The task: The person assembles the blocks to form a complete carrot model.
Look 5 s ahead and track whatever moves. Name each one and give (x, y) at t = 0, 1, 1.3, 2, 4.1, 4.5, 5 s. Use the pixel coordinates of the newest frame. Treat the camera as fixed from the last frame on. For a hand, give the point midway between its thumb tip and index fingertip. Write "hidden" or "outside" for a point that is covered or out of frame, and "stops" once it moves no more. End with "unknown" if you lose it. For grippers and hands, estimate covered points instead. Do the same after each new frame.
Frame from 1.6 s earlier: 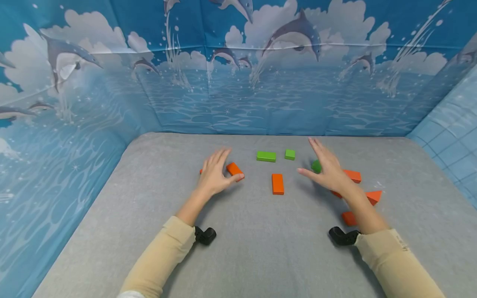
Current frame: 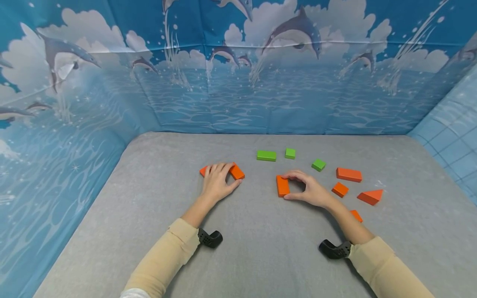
orange rectangular block: (237, 172) (268, 187) (273, 188) stops
orange rectangular block: (203, 171) (203, 171) (203, 171) (203, 171) (248, 177) (263, 187) (263, 188)
left hand: (245, 172) (277, 187) (281, 189) (282, 189) (257, 178) (272, 187) (272, 189)

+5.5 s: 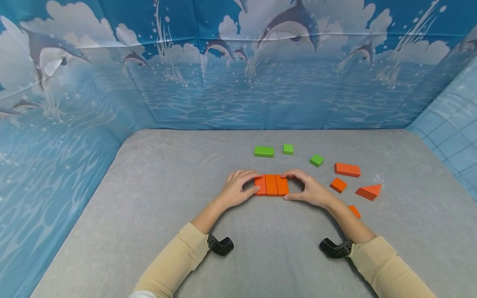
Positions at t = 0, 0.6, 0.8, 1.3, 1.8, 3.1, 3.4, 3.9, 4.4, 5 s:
small orange square block: (338, 185) (338, 185) (338, 185) (338, 186) (331, 184) (267, 200) stops
right hand: (290, 187) (333, 174) (343, 180) (344, 185) (339, 185) (276, 201) (275, 202) (276, 200) (323, 200) (357, 213)

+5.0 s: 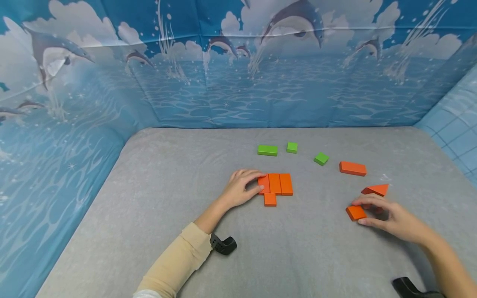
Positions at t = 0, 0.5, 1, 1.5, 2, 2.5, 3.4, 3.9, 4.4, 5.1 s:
small orange square block: (356, 213) (356, 211) (354, 213) (354, 214) (339, 203) (292, 198) (281, 198) stops
right hand: (363, 213) (362, 214) (360, 214) (364, 214) (347, 206) (301, 200) (290, 200) (290, 200) (316, 177) (369, 166)

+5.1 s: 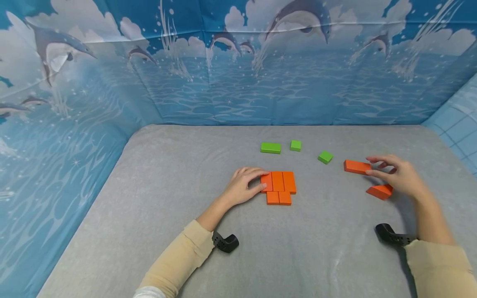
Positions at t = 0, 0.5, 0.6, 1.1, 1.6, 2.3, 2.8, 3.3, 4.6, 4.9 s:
long thick orange block: (357, 167) (357, 166) (357, 166) (359, 163) (314, 174) (282, 207) stops
right hand: (374, 166) (373, 167) (372, 167) (373, 164) (330, 176) (298, 207) (296, 212) (296, 212) (295, 211) (318, 192)

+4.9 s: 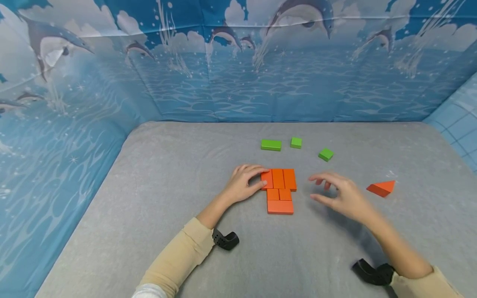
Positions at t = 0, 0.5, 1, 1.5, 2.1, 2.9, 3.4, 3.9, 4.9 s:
orange triangular block: (382, 189) (382, 189) (382, 188) (382, 188) (316, 197) (281, 215) stops
right hand: (319, 190) (374, 183) (390, 190) (391, 187) (324, 201) (288, 218) stops

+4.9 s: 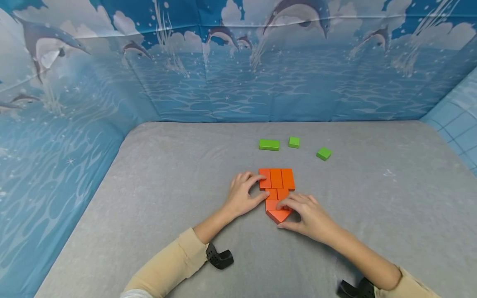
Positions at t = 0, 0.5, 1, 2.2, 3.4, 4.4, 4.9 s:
long green block: (269, 145) (269, 145) (269, 145) (269, 144) (274, 160) stops
right hand: (286, 219) (285, 219) (291, 166) (283, 145) (289, 159) (288, 162) (296, 143)

